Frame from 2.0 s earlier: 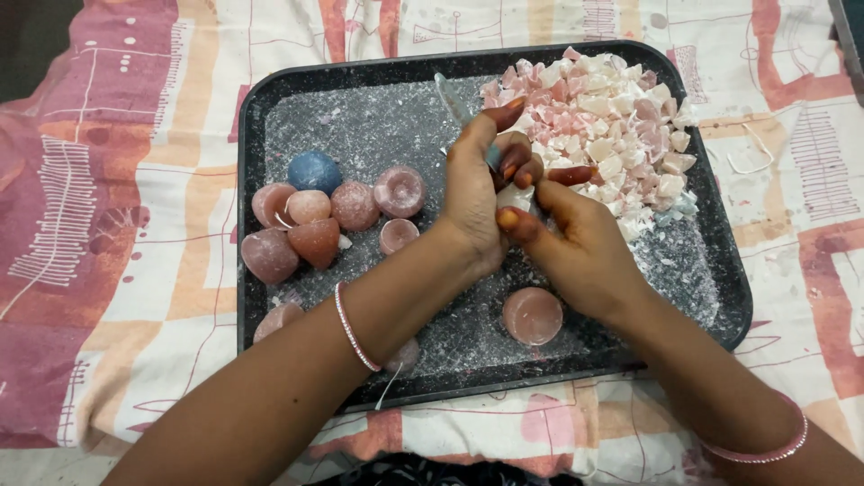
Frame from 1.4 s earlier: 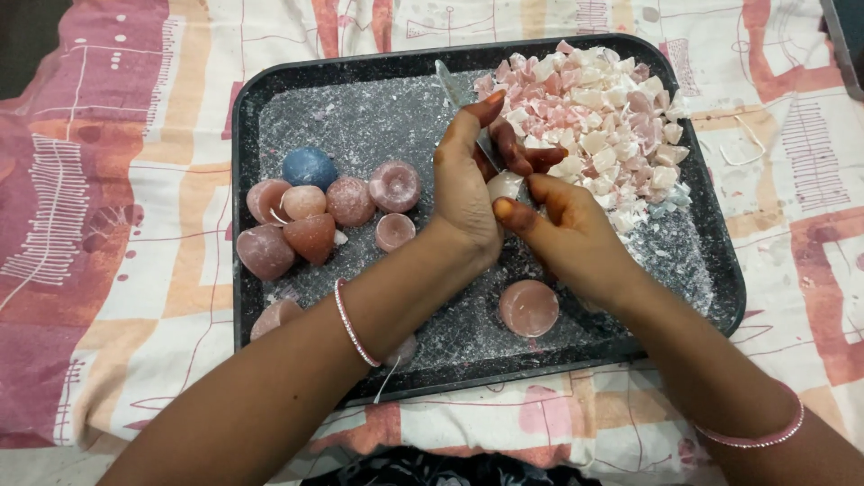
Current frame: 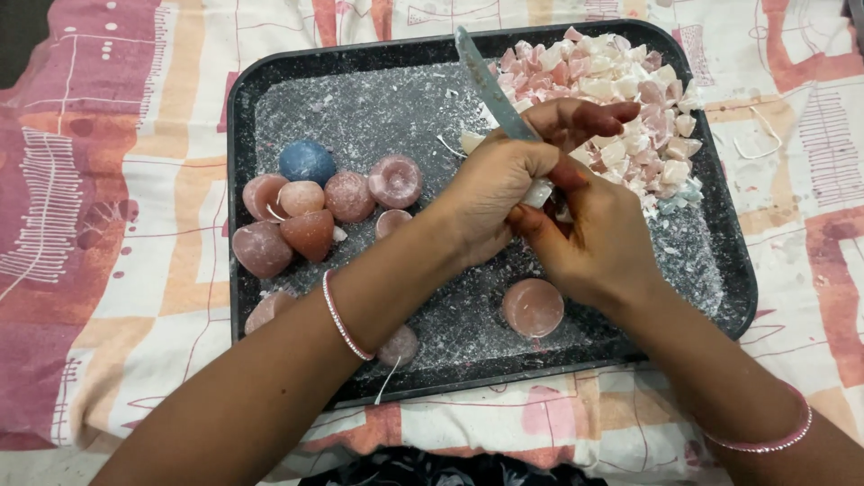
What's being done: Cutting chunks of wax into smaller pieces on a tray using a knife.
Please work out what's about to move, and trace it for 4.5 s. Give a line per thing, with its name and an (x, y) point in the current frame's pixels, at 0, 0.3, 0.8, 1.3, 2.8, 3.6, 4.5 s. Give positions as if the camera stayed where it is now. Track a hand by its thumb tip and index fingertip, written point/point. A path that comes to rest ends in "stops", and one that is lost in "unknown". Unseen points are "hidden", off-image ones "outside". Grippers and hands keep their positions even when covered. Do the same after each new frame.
knife with pale handle: (527, 139) (518, 146) (512, 149) (514, 150) (505, 162) (504, 159) (518, 171)
white wax chunk: (536, 193) (527, 179) (521, 179) (511, 179) hidden hidden (511, 174)
left hand: (573, 176)/(608, 131) (528, 110)/(529, 151) (512, 97)/(526, 138) (494, 100)/(526, 99) (499, 91)/(533, 79) (499, 89)/(528, 72) (486, 82)/(519, 76)
right hand: (516, 210)/(534, 190) (507, 197)/(533, 194) (512, 191)/(520, 216) (519, 178)/(533, 219) (513, 191)/(524, 215) (523, 178)/(505, 215) (558, 140)/(524, 216)

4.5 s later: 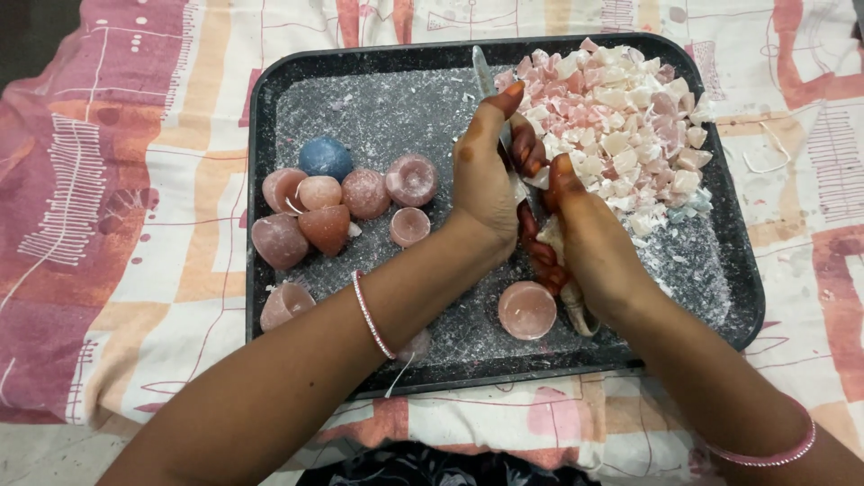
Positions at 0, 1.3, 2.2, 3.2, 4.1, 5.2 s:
knife with pale handle: (528, 186) (521, 183) (629, 139) (593, 145) (519, 174) (517, 187)
white wax chunk: (520, 189) (525, 181) (561, 145) hidden (523, 190) (511, 192)
left hand: (498, 100)/(531, 95) (492, 113)/(521, 100) (589, 141)/(573, 117) (600, 158)/(600, 115) (512, 100)/(530, 133) (498, 95)/(505, 147)
right hand: (567, 158)/(532, 230) (523, 187)/(516, 217) (577, 162)/(629, 139) (572, 174)/(583, 180) (517, 201)/(537, 231) (534, 196)/(520, 229)

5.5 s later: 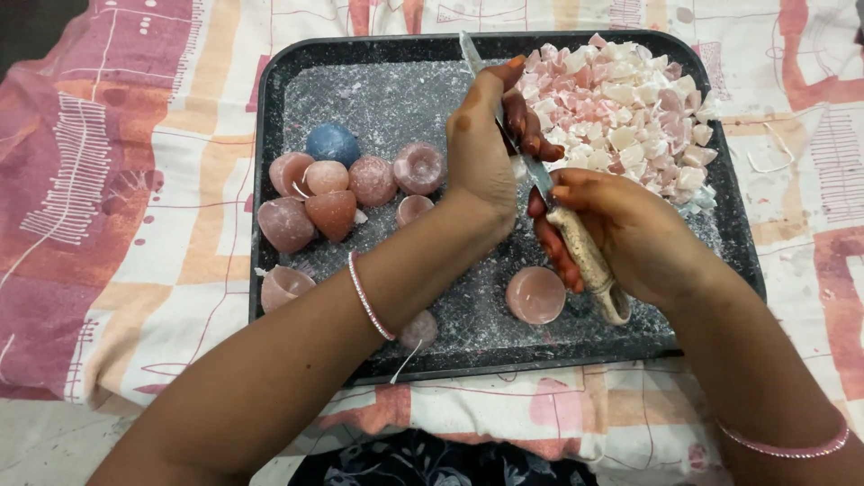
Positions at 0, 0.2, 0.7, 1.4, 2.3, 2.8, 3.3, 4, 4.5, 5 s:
knife with pale handle: (537, 175) (534, 168) (527, 169) (526, 170) (522, 180) (527, 180) (532, 177) (534, 184) (553, 147) (618, 112)
white wax chunk: (517, 167) (513, 162) hidden hidden hidden hidden hidden hidden (542, 163) (594, 126)
round pink wax cup: (536, 294) (536, 294) (536, 294) (526, 295) (519, 302) (515, 305) (505, 302) stops
left hand: (499, 71)/(530, 76) (490, 72)/(516, 50) (493, 66)/(524, 45) (509, 54)/(498, 115) (492, 51)/(494, 121) (506, 49)/(506, 122) (511, 53)/(514, 106) (499, 59)/(535, 32) (534, 60)/(562, 99) (606, 144)/(594, 95)
right hand: (567, 179)/(539, 206) (553, 183)/(536, 207) (539, 194)/(524, 209) (531, 197)/(524, 216) (523, 198)/(520, 221) (524, 199)/(516, 216) (536, 192)/(529, 213) (550, 191)/(535, 223) (532, 179)/(539, 189) (581, 148)/(613, 157)

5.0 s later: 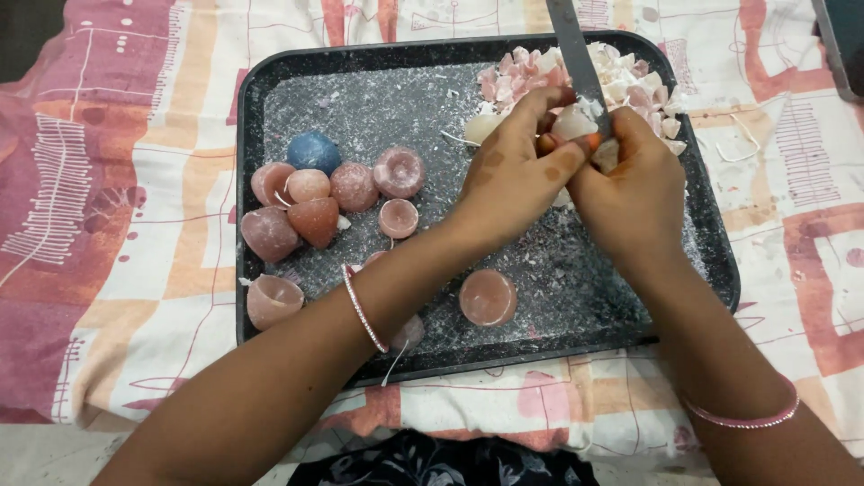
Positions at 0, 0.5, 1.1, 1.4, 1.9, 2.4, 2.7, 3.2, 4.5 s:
knife with pale handle: (595, 111) (600, 118) (598, 120) (592, 151) (588, 151) (582, 149) (550, 166) (532, 194) (532, 187)
white wax chunk: (572, 126) (540, 119) (575, 122) (573, 150) (570, 159) (563, 168) (541, 183) (528, 211) (525, 198)
left hand: (584, 143)/(571, 95) (552, 123)/(543, 84) (546, 131)/(574, 97) (579, 170)/(567, 119) (586, 172)/(589, 154) (588, 178)/(596, 159) (572, 184)/(553, 200) (557, 206)/(559, 196) (547, 210)/(540, 207)
right hand: (561, 147)/(593, 155) (609, 117)/(601, 151) (567, 138)/(583, 138) (574, 168)/(605, 170) (569, 171)/(602, 180) (557, 180)/(572, 171) (543, 208)/(557, 185) (538, 233)/(541, 188) (528, 222)/(548, 195)

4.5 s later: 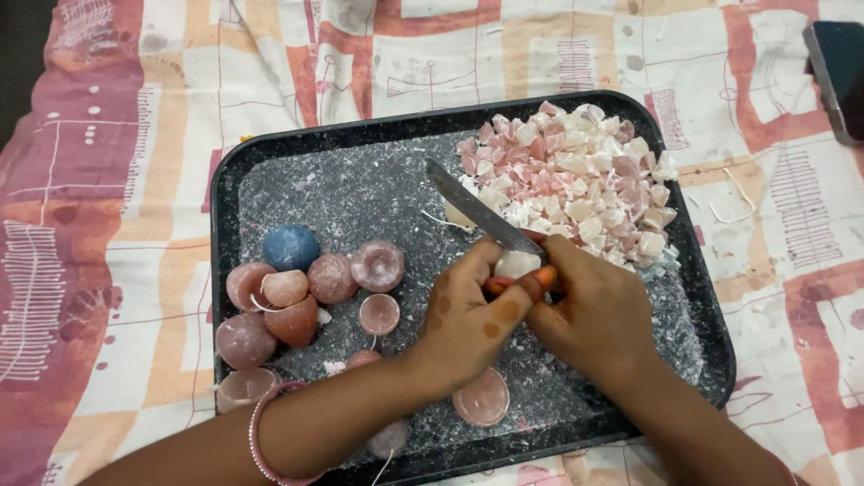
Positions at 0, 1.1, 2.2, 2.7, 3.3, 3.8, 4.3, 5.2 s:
knife with pale handle: (524, 247) (510, 247) (522, 226) (527, 252) (528, 251) (513, 243) (515, 240) (645, 203)
white wax chunk: (516, 265) (508, 278) (513, 242) (515, 256) (518, 274) (512, 265) (508, 257) hidden
left hand: (540, 280)/(533, 272) (513, 227)/(530, 222) (537, 231)/(540, 193) (536, 274)/(575, 234) (556, 269)/(569, 244) (536, 237)/(528, 235) (539, 246)/(524, 220) (456, 185)/(468, 155)
right hand: (521, 285)/(541, 255) (509, 298)/(519, 277) (528, 268)/(547, 261) (528, 298)/(544, 278) (538, 294)/(549, 283) (513, 281)/(531, 270) (524, 284)/(529, 256) (602, 220)/(598, 224)

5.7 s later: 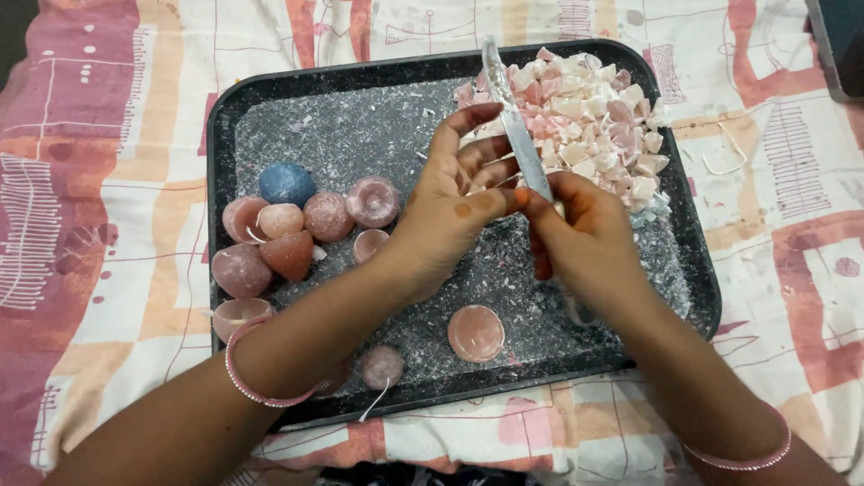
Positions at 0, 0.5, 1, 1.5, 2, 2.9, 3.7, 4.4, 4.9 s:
knife with pale handle: (537, 185) (586, 182) (637, 148) (591, 175) (602, 161) (532, 282) (528, 288) (508, 266) (514, 258)
white wax chunk: hidden hidden (542, 289) (500, 222) (463, 231) (475, 229) (468, 235) (462, 222) (462, 219)
left hand: (519, 197)/(502, 116) (539, 208)/(526, 126) (554, 295)/(550, 247) (514, 238)/(496, 217) (449, 252)/(458, 217) (463, 253)/(462, 227) (469, 254)/(464, 230) (467, 238)/(452, 216) (463, 241)/(451, 239)
right hand: (530, 195)/(519, 209) (560, 196)/(551, 186) (621, 161)/(598, 171) (595, 206)/(584, 163) (600, 187)/(596, 152) (536, 325)/(542, 256) (536, 319)/(546, 266) (508, 303)/(522, 284) (510, 292)/(532, 281)

